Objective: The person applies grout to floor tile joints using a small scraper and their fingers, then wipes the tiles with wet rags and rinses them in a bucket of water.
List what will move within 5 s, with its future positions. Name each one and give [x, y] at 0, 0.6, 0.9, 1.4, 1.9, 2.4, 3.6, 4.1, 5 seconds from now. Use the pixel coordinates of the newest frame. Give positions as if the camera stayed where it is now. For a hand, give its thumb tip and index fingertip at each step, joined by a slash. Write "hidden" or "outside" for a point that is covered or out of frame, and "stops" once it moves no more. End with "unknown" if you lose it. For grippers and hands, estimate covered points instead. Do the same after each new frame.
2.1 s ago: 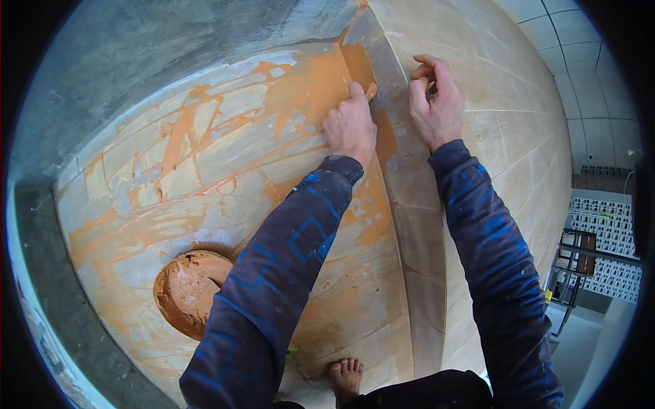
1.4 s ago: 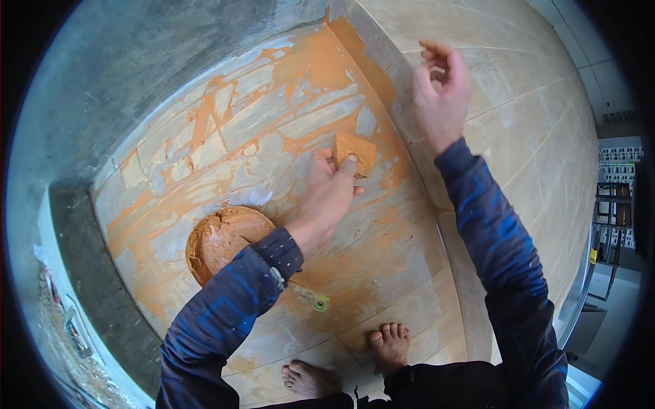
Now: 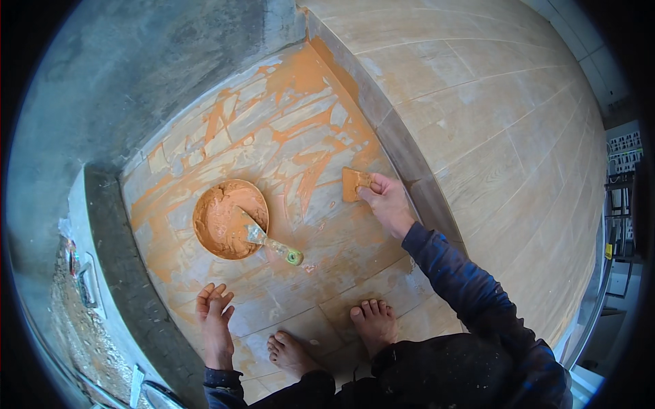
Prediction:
small grout-covered scraper: [356, 185] [319, 95] [340, 134] [361, 167] [344, 143] [373, 161] [351, 151] [373, 199] [365, 176]
left hand: [215, 294]/[213, 285] [217, 257]/[220, 253] [216, 250]/[221, 244] [220, 247]/[224, 243] [221, 247]/[223, 242] [227, 251]/[228, 247] [226, 255]/[225, 253] [230, 255]/[228, 253] [228, 260]/[228, 257]
right hand: [358, 189]/[354, 182] [328, 101]/[326, 100] [352, 139]/[345, 133] [374, 174]/[372, 168] [357, 146]/[356, 145] [377, 171]/[378, 162] [364, 162]/[359, 156] [389, 210]/[384, 198] [379, 183]/[378, 174]

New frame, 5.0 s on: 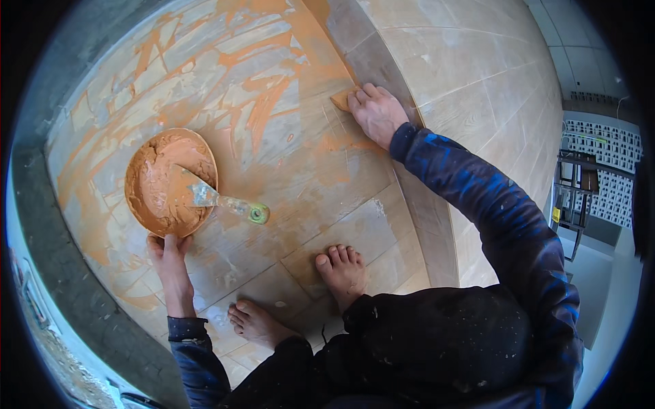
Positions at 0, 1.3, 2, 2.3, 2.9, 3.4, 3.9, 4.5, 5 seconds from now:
small grout-covered scraper: [342, 101] [390, 240] [394, 203] [396, 191] [376, 116] [394, 135] [361, 156] [392, 139] [393, 199]
round bowl of orange grout: [172, 183] [186, 198] [246, 237] stops
left hand: [169, 229]/[168, 225] [177, 246]/[173, 235] [360, 261]/[347, 238] [402, 207]/[395, 199] [379, 119]/[368, 108] [398, 141]/[391, 132] [364, 160]/[357, 152] [394, 145]/[387, 137] [397, 205]/[393, 194]
right hand: [359, 111]/[357, 100] [397, 252]/[396, 243] [404, 210]/[394, 204] [408, 196]/[398, 194] [406, 210]/[393, 203] [424, 207]/[411, 196] [414, 215]/[398, 203] [433, 205]/[418, 190] [436, 216]/[423, 200]

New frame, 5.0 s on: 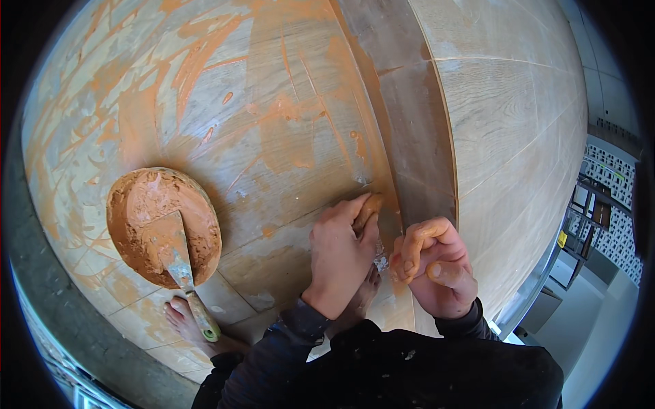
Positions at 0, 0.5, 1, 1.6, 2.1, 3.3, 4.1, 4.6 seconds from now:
small grout-covered scraper: [368, 210] [338, 187] [351, 167] [345, 230] [399, 188] [345, 268] [365, 288] [378, 46]
left hand: [374, 221]/[371, 200] [331, 191]/[338, 175] [332, 199]/[338, 152] [350, 268]/[360, 235] [392, 215]/[405, 191] [329, 295]/[349, 269] [353, 307]/[371, 283] [363, 50]/[373, 32]
right hand: [432, 271]/[414, 235] [419, 258]/[403, 225] [422, 269]/[409, 239] [427, 271]/[420, 242] [450, 277]/[447, 245] [508, 275]/[514, 241] [506, 272]/[513, 240] [502, 265]/[505, 230]

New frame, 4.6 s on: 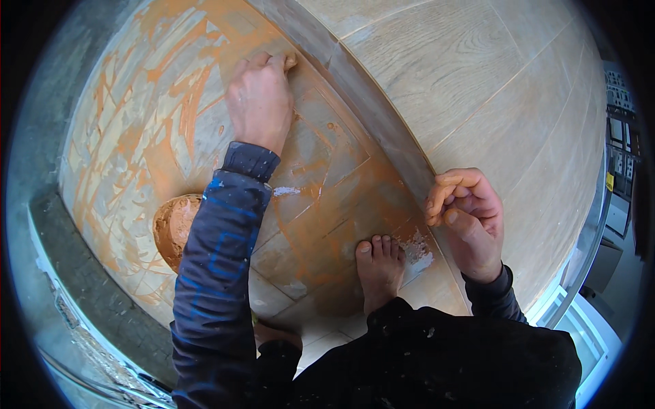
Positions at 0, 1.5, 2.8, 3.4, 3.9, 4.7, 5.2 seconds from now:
small grout-covered scraper: [288, 62] [162, 245] [175, 212] [202, 60] [210, 36] outside outside
left hand: [276, 72]/[279, 53] [166, 249]/[157, 238] [171, 214]/[172, 201] [199, 60]/[195, 55] [210, 36]/[200, 39] outside outside
right hand: [449, 216]/[436, 179] [271, 288]/[248, 269] [283, 279]/[262, 270] [286, 15]/outside outside outside outside

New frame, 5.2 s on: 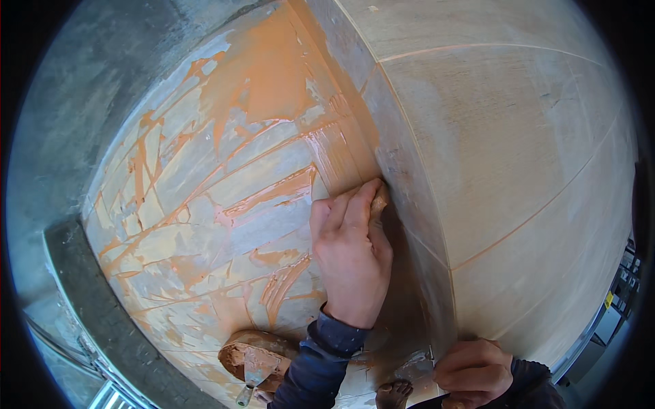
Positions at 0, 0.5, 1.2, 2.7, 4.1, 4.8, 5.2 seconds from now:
small grout-covered scraper: [378, 200] [292, 86] [355, 222] hidden [402, 293] [426, 375] [423, 400]
left hand: [367, 212]/[372, 183] [285, 96]/[278, 80] [354, 242]/[344, 205] [395, 305]/[385, 276] [385, 308]/[395, 290] [408, 383]/[431, 376] [411, 408]/[429, 402]
right hand: outside/[448, 383] outside/[425, 382] outside/[405, 389] outside/[414, 390] outside outside outside

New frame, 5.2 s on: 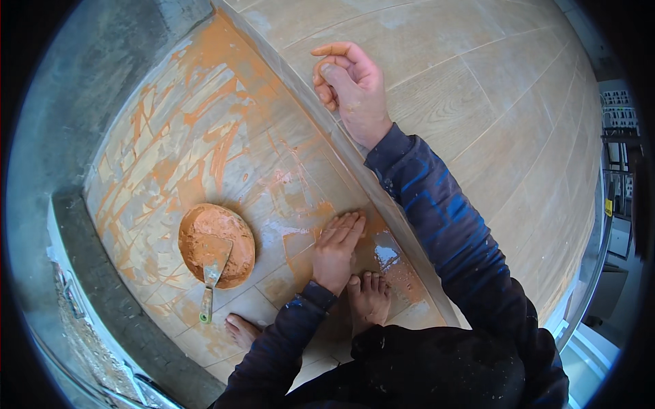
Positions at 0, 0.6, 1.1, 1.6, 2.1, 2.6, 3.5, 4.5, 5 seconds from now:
small grout-covered scraper: [353, 216] [376, 240] [335, 236] [253, 285] [260, 300] [293, 277] [224, 350] [218, 364] [169, 299]
round bowl of orange grout: [217, 245] [217, 245] [217, 245] [217, 245] [217, 245] [217, 245] [212, 346] [224, 347] [230, 358]
green-handled putty knife: [210, 281] [210, 281] [210, 281] [210, 281] [210, 281] [210, 281] [223, 367] [221, 365] [227, 374]
left hand: [349, 239]/[362, 217] [377, 264]/[386, 243] [333, 262]/[346, 245] [250, 290]/[248, 278] [242, 316]/[240, 307] [184, 300]/[184, 293] [212, 378]/[210, 374] [225, 376]/[213, 371] [228, 381]/[217, 378]
right hand: [322, 73]/[314, 56] [323, 76]/[314, 61] [307, 68]/[302, 56] [296, 277]/[289, 272] [268, 306]/[262, 296] [304, 284]/[295, 272] [232, 359]/[227, 349] [220, 364]/[219, 359] [177, 304]/[172, 298]

